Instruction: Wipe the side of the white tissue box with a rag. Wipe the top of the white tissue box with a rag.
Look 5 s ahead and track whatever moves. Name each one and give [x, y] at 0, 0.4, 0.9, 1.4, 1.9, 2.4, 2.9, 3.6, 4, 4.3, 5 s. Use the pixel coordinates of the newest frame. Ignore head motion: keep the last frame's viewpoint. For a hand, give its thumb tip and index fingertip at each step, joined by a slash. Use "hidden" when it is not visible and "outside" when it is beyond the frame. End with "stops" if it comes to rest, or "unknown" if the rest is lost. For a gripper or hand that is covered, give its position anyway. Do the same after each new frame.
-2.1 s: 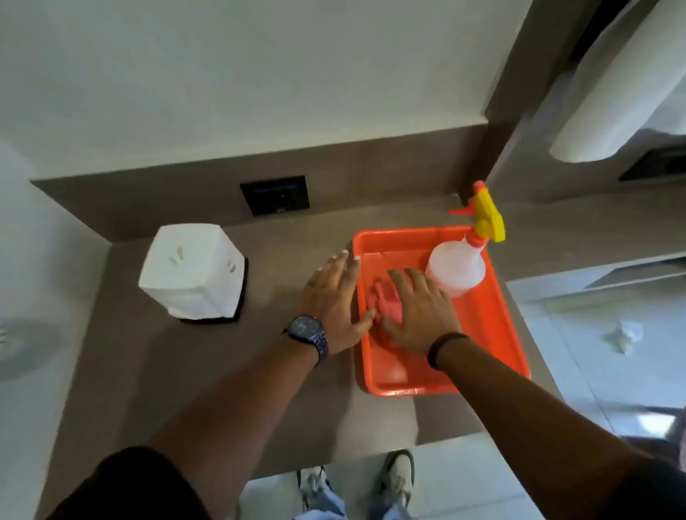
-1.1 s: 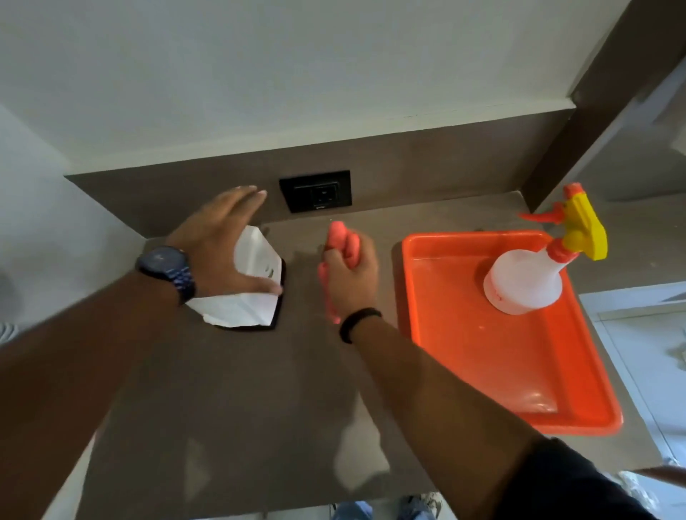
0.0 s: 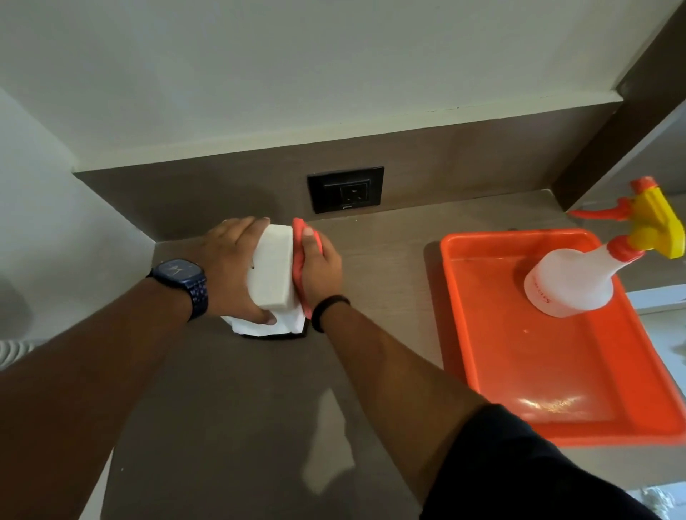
pink-red rag: [301, 257] [301, 289] [303, 258] [298, 259] [295, 257] [304, 297] [238, 248] [251, 241] [251, 259] [244, 238] [242, 244]
white tissue box: [270, 281] [270, 280] [266, 283] [265, 285] [264, 285] [265, 285] [241, 301] [243, 299] [243, 300] stops
left hand: [274, 323]/[267, 220] [278, 321]/[265, 221] [278, 319]/[263, 221] [283, 320]/[260, 221] [282, 320]/[264, 225] [286, 320]/[262, 224] [254, 326]/[235, 232] [260, 319]/[244, 240] [266, 318]/[241, 236] [269, 315]/[242, 238] [272, 315]/[243, 251]
right hand: [303, 233]/[292, 232] [307, 267]/[301, 262] [303, 236]/[295, 235] [300, 234]/[294, 230] [293, 231]/[286, 233] [301, 269]/[297, 274] [217, 246]/[229, 218] [242, 240]/[249, 224] [243, 268]/[247, 247] [235, 236]/[242, 224] [233, 244]/[241, 235]

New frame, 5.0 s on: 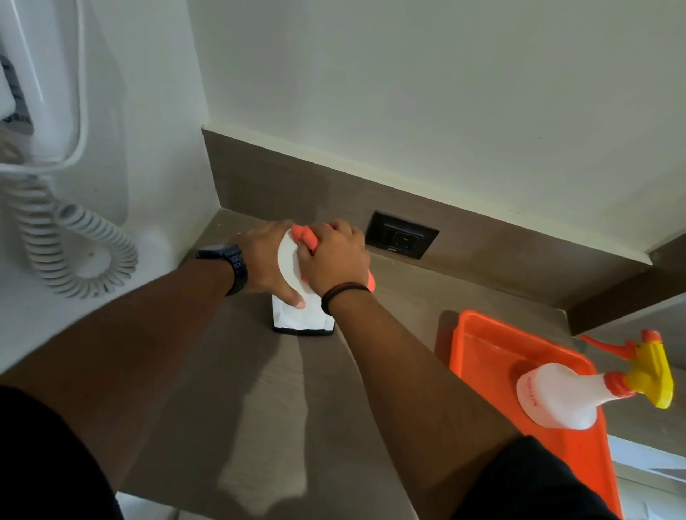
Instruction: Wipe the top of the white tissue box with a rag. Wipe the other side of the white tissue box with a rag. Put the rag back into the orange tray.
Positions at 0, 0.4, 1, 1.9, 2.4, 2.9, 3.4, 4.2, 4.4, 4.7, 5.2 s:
pink-red rag: [307, 240] [345, 265] [410, 296] [330, 279] [324, 287] [320, 304] [327, 296] [322, 302] [335, 278] [325, 299] [455, 333]
white tissue box: [298, 286] [311, 282] [317, 286] [302, 292] [303, 292] [304, 290] [302, 290] [301, 289] [299, 290] [301, 292] [317, 303]
left hand: [311, 306]/[305, 245] [326, 305]/[292, 240] [332, 301]/[315, 238] [306, 326]/[321, 248] [309, 326]/[323, 252] [308, 324]/[325, 250] [308, 325]/[324, 252] [310, 322]/[328, 251] [307, 322]/[322, 253] [306, 325]/[327, 251] [376, 349]/[369, 238]
right hand: [302, 237]/[308, 232] [339, 269]/[336, 257] [409, 286]/[404, 286] [346, 253]/[336, 249] [337, 259]/[327, 261] [344, 279]/[323, 282] [346, 271]/[329, 277] [341, 275]/[322, 281] [348, 249]/[334, 253] [347, 265]/[333, 278] [481, 296]/[460, 314]

